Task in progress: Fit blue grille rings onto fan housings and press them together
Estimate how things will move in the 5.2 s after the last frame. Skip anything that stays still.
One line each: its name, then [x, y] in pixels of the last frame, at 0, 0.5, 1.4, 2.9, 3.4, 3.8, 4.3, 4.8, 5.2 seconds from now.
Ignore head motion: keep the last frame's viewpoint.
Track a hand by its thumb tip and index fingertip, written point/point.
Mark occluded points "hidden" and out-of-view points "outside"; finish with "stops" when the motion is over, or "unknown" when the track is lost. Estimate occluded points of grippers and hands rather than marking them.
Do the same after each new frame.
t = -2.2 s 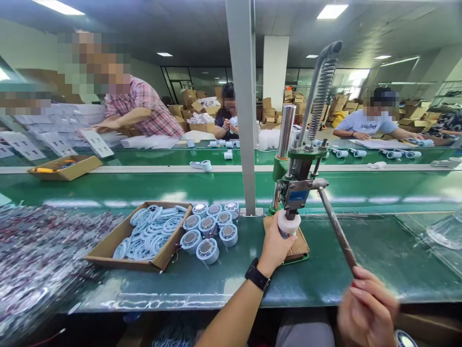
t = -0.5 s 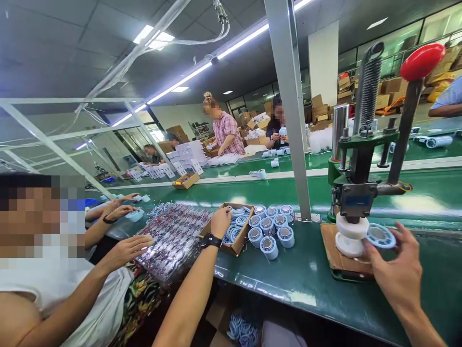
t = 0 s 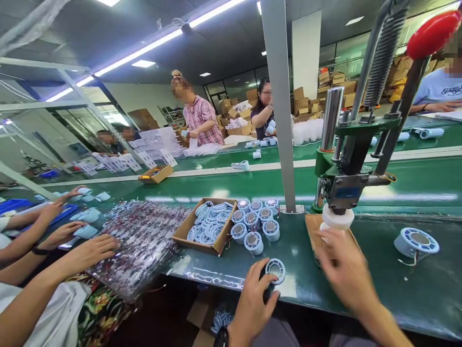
blue fan housing with wires: [271, 229] [297, 263] [305, 281] [304, 301] [299, 302] [292, 277] [295, 278] [299, 284] [297, 286]
blue grille ring: [275, 272] [260, 271] [295, 293] [302, 311] [298, 306] [293, 278] [301, 284] [304, 294] [306, 296]
left hand: [271, 288]/[278, 284] [260, 278]/[256, 265] [306, 318]/[270, 266] [307, 329]/[277, 281] [298, 314]/[282, 276] [294, 287]/[280, 255] [302, 293]/[276, 261] [307, 308]/[295, 273] [306, 310]/[297, 274]
right hand: [321, 242]/[316, 227] [304, 276]/[285, 258] [300, 293]/[307, 257] outside/[325, 271] [296, 320]/[317, 266] [302, 293]/[287, 257] [301, 300]/[290, 263] [297, 307]/[291, 271] [300, 317]/[292, 275]

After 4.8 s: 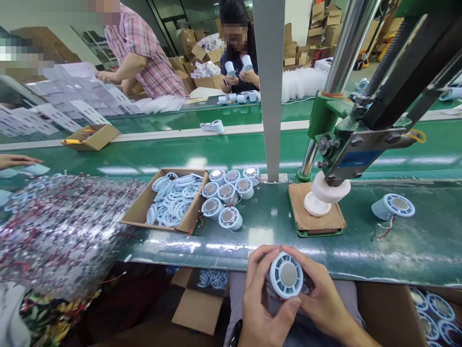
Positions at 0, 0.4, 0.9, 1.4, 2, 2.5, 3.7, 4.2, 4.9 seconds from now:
blue fan housing with wires: [285, 275] [283, 279] [283, 285] [282, 285] [276, 289] [278, 294] [280, 294] [286, 293] [282, 296]
blue grille ring: [288, 275] [291, 279] [292, 285] [287, 285] [285, 301] [283, 305] [284, 311] [296, 310] [287, 311]
left hand: [292, 295]/[278, 253] [291, 299]/[281, 256] [293, 301]/[283, 263] [267, 262]/[281, 269] [272, 286]/[276, 284] [264, 268]/[276, 285] [262, 275]/[274, 291] [279, 300]/[279, 299] [267, 276]/[271, 274]
right hand: [279, 286]/[274, 250] [284, 304]/[274, 255] [286, 314]/[275, 259] [272, 303]/[272, 258] [276, 296]/[277, 279] [277, 293]/[277, 282] [282, 298]/[283, 296] [283, 299]/[295, 288] [285, 294]/[285, 295]

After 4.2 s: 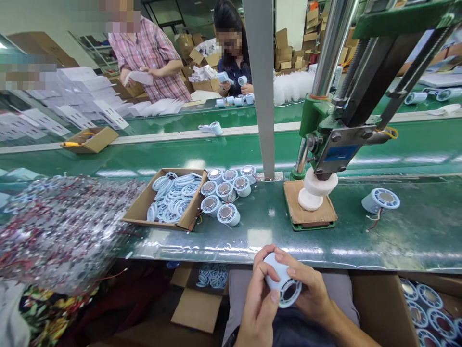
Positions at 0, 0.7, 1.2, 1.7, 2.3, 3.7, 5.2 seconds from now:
blue fan housing with wires: [280, 279] [276, 282] [275, 282] [276, 288] [280, 294] [274, 302] [281, 286]
blue grille ring: [289, 293] [281, 295] [277, 294] [285, 307] [287, 314] [283, 322] [289, 293]
left hand: [273, 284]/[274, 285] [262, 264]/[266, 264] [266, 261]/[264, 267] [275, 294]/[269, 275] [279, 318]/[271, 278] [258, 273]/[271, 276] [295, 327]/[289, 267]
right hand: [278, 286]/[287, 272] [280, 282]/[279, 279] [281, 282]/[271, 281] [283, 294]/[282, 288] [288, 304]/[281, 291] [278, 323]/[285, 287] [286, 292]/[287, 271]

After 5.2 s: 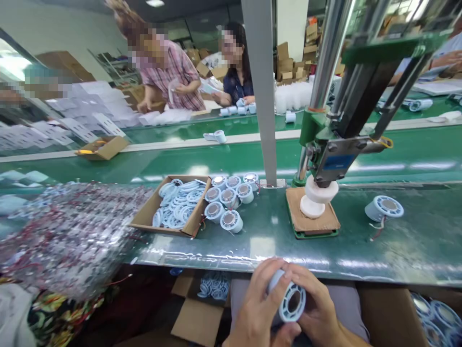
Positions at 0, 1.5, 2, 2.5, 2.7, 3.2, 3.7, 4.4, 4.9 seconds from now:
blue fan housing with wires: [284, 295] [284, 271] [281, 273] [281, 277] [282, 286] [287, 304] [285, 302] [278, 311] [282, 321]
blue grille ring: [292, 303] [287, 270] [284, 272] [283, 277] [283, 285] [295, 323] [292, 313] [278, 327] [283, 339]
left hand: [299, 339]/[292, 275] [301, 297]/[277, 256] [297, 305]/[276, 256] [296, 312]/[280, 256] [295, 322]/[273, 264] [291, 339]/[274, 326] [293, 333]/[273, 303] outside/[252, 299] outside/[252, 315]

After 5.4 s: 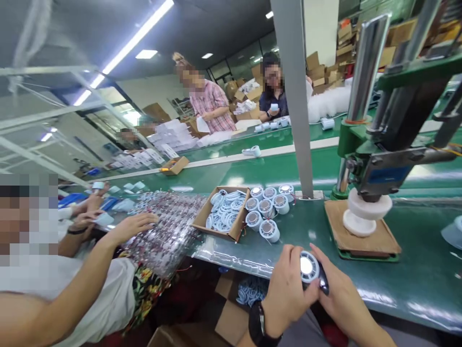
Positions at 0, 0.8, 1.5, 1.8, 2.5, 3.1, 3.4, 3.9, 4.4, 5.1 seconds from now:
blue fan housing with wires: [308, 268] [309, 256] [304, 258] [304, 260] [308, 265] [310, 253] stops
blue grille ring: [309, 267] [304, 252] hidden hidden hidden hidden hidden hidden hidden hidden
blue grille ring: hidden hidden hidden hidden hidden [316, 274] [316, 282] [314, 293] [311, 295] [308, 292]
left hand: [316, 278]/[308, 255] [310, 252]/[303, 249] [231, 280]/[231, 277] [201, 272]/[200, 269] [233, 208]/[233, 207] [305, 289]/[301, 243] [305, 285]/[308, 271] [316, 333]/[293, 275] [318, 325]/[297, 274] [320, 330]/[301, 270]
right hand: [318, 278]/[306, 248] [307, 266]/[305, 247] [304, 267]/[302, 243] [307, 268]/[302, 247] [312, 271]/[301, 252] [318, 267]/[308, 249] [327, 279]/[313, 266] [323, 294]/[316, 274] [323, 303]/[313, 276] [324, 296]/[306, 272]

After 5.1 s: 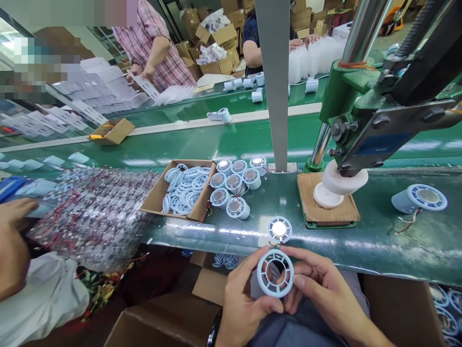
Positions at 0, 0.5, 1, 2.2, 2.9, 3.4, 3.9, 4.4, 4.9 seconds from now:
blue grille ring: [275, 274] [277, 274] [277, 276] [279, 275] [277, 282] [280, 281] [276, 280] [277, 286] [274, 290]
left hand: [284, 315]/[270, 250] [283, 318]/[270, 251] [281, 315]/[270, 251] [281, 302]/[271, 252] [284, 309]/[267, 251] [282, 315]/[270, 253] [276, 308]/[267, 254] [278, 316]/[268, 262] [275, 330]/[269, 261]
right hand: [291, 278]/[275, 252] [299, 273]/[281, 251] [291, 294]/[281, 253] [288, 296]/[278, 261] [290, 294]/[278, 267] [297, 262]/[280, 269] [288, 286]/[274, 267] [288, 285]/[276, 275] [289, 279]/[268, 275]

